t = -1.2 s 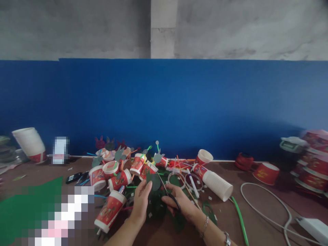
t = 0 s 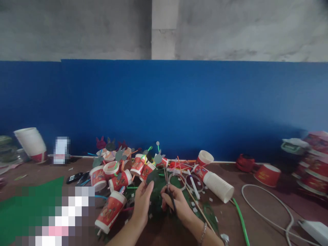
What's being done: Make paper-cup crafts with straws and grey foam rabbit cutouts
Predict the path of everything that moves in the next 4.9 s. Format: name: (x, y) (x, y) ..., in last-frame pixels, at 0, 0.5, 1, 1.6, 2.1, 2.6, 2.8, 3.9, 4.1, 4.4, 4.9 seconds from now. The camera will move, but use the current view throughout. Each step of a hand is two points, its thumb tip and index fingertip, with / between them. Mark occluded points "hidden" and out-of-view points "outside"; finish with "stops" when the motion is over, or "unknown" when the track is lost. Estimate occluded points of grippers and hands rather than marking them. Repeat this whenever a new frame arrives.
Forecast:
right hand: (160, 193)/(162, 194) (156, 199)/(160, 202) (158, 199)/(161, 203) stops

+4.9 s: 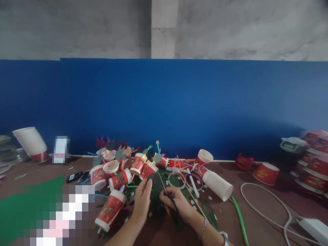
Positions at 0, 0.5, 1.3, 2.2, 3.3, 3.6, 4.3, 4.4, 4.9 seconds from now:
right hand: (159, 197)/(162, 200) (158, 197)/(162, 201) (157, 196)/(161, 200) (158, 196)/(161, 201) (158, 197)/(159, 186) (158, 198)/(159, 186) (158, 198)/(159, 189) (158, 198)/(159, 188) (158, 198)/(159, 191)

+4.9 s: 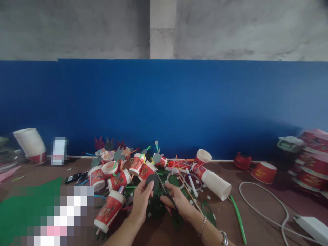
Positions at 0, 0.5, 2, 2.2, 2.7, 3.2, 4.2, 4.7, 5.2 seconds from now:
left hand: (154, 181)/(152, 190) (154, 181)/(154, 183) (152, 181)/(152, 188) (152, 181)/(153, 186) (154, 182)/(155, 183) (155, 183)/(156, 184) (155, 183)/(155, 179) stops
right hand: (157, 198)/(158, 191) (157, 199)/(157, 192) (160, 200)/(158, 190) (159, 201)/(157, 191) (159, 200)/(157, 191) (159, 199)/(157, 191) (161, 203)/(164, 206) (163, 205)/(166, 208) (166, 207)/(165, 208)

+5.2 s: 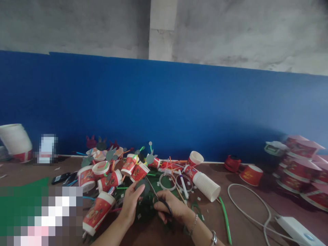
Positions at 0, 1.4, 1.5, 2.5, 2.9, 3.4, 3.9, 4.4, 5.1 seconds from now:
black-handled scissors: (158, 197) (163, 187) (167, 184) (166, 183) (157, 189) (156, 190) (157, 190) (158, 188) (181, 194)
dark grey foam cutout: (142, 189) (145, 185) (146, 181) (153, 188) (148, 183) (148, 183) (148, 183) (147, 183) (153, 199)
left hand: (146, 185)/(147, 180) (146, 184)/(147, 185) (147, 185)/(147, 188) (152, 187)/(148, 194) (147, 184)/(145, 188) (147, 185)/(145, 188) (147, 185)/(145, 188) (147, 185)/(144, 188) (152, 201)/(156, 197)
right hand: (156, 208)/(155, 210) (158, 192)/(159, 192) (162, 187)/(162, 181) (157, 185)/(159, 180) (152, 194)/(152, 197) (150, 197)/(153, 201) (150, 197)/(153, 200) (153, 194)/(156, 198) (186, 218)/(184, 202)

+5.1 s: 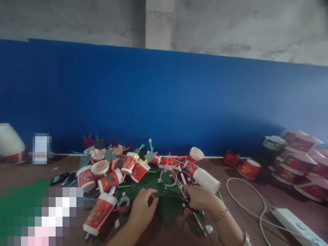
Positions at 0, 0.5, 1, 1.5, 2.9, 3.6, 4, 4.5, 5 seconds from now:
left hand: (154, 199)/(158, 194) (150, 199)/(158, 187) (147, 195)/(156, 187) (144, 191)/(151, 181) (145, 193)/(151, 193) (145, 198)/(157, 195) (147, 198)/(157, 199) (145, 200)/(155, 190) (145, 202)/(153, 197)
right hand: (188, 213)/(185, 198) (194, 209)/(186, 190) (174, 190)/(171, 192) (170, 191)/(168, 192) (155, 183)/(153, 184) (156, 181)/(154, 183) (156, 187)/(154, 185) (170, 195)/(166, 196) (162, 202)/(157, 196)

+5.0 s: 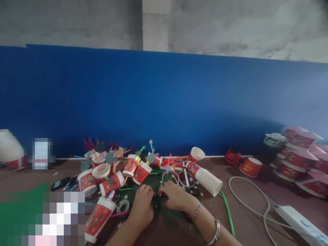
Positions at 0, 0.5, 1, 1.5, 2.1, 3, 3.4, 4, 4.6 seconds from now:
left hand: (147, 205)/(155, 200) (147, 204)/(155, 200) (148, 204)/(156, 200) (155, 202)/(159, 202) (153, 199)/(158, 199) (152, 197)/(159, 195) (157, 204)/(167, 202) (158, 198)/(165, 196) (130, 196)/(128, 197)
right hand: (165, 204)/(159, 198) (165, 198)/(162, 199) (164, 197)/(161, 198) (167, 203)/(165, 203) (163, 205)/(163, 200) (168, 199)/(165, 201) (179, 188)/(172, 185) (173, 183)/(170, 185) (175, 183)/(171, 185)

